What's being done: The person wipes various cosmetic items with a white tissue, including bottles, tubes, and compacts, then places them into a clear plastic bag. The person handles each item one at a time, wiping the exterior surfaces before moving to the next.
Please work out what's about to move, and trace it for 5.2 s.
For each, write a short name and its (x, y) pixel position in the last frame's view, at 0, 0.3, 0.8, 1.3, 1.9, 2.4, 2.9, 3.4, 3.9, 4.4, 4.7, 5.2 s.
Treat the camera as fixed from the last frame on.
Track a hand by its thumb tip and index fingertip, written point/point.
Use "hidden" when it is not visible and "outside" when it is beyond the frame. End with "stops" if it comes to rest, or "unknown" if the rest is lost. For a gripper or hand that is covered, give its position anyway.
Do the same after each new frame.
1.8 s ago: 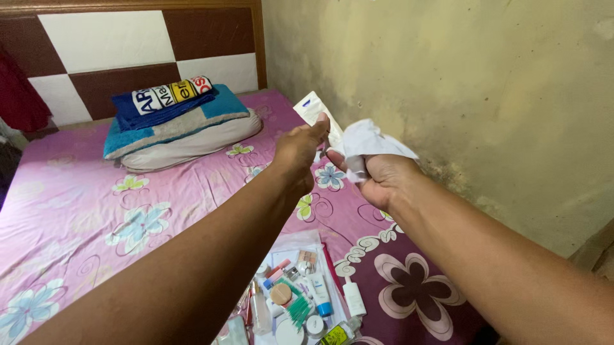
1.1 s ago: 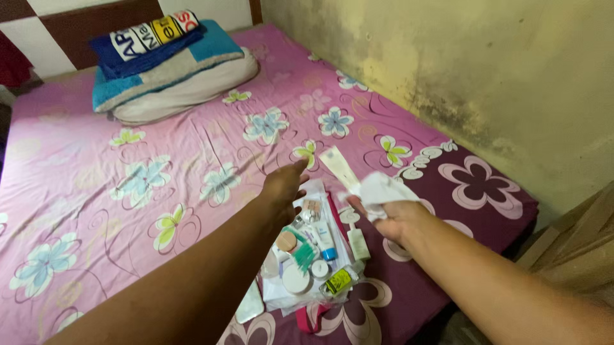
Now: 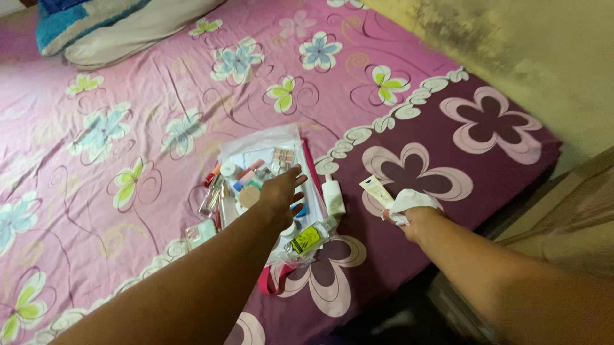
white tissue: (411, 202) (404, 201) (412, 199) (547, 55) hidden hidden hidden hidden hidden hidden hidden hidden
cream cosmetic tube: (378, 193) (374, 192) (359, 213) stops
left hand: (298, 167)/(300, 170) (302, 174)/(303, 178) (309, 158)/(311, 160) (448, 54)/(448, 63) unknown
right hand: (396, 201)/(398, 197) (392, 200)/(393, 195) (404, 197)/(403, 189) (536, 64)/(543, 35) unknown

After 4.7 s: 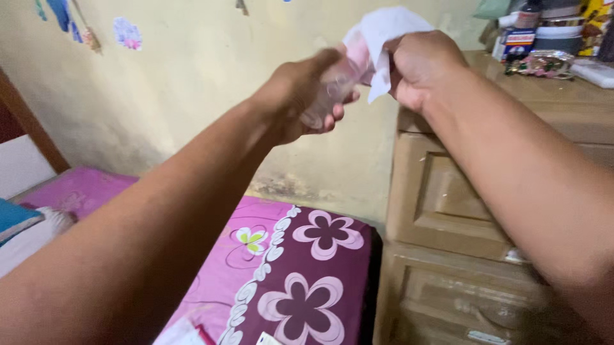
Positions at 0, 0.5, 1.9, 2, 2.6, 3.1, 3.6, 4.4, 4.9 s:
white tissue: (386, 34) (330, 75) (255, 185) (262, 189) (256, 196) (263, 205) (247, 218) (256, 310) outside
clear bottle with pink pump: (336, 81) (285, 118) (209, 164) (212, 167) (209, 181) (214, 180) (214, 200) (241, 290) (246, 327)
left hand: (334, 52)/(351, 74) (273, 99)/(306, 114) (213, 152)/(199, 153) (212, 153)/(202, 150) (198, 161)/(221, 160) (215, 165)/(227, 158) (218, 179)/(237, 188) (148, 284)/(176, 289) (138, 329)/(163, 331)
right hand: (374, 36)/(363, 30) (318, 59)/(307, 64) (258, 169)/(251, 169) (256, 173)/(250, 171) (240, 181)/(224, 187) (255, 190)/(244, 187) (247, 214)/(236, 214) (255, 305)/(250, 308) outside/(257, 344)

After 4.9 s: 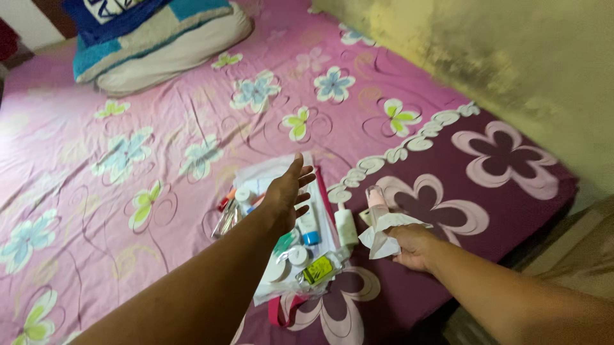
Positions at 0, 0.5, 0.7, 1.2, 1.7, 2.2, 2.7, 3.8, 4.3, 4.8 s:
white tissue: (386, 231) (382, 235) (383, 232) (502, 102) hidden hidden hidden hidden hidden outside
clear bottle with pink pump: (377, 206) (367, 216) (356, 228) stops
left hand: (299, 156)/(312, 168) (297, 169)/(310, 181) (310, 162)/(320, 175) (434, 59)/(445, 78) unknown
right hand: (383, 229)/(378, 226) (377, 231)/(376, 232) (380, 229)/(380, 227) (524, 109)/(510, 91) unknown

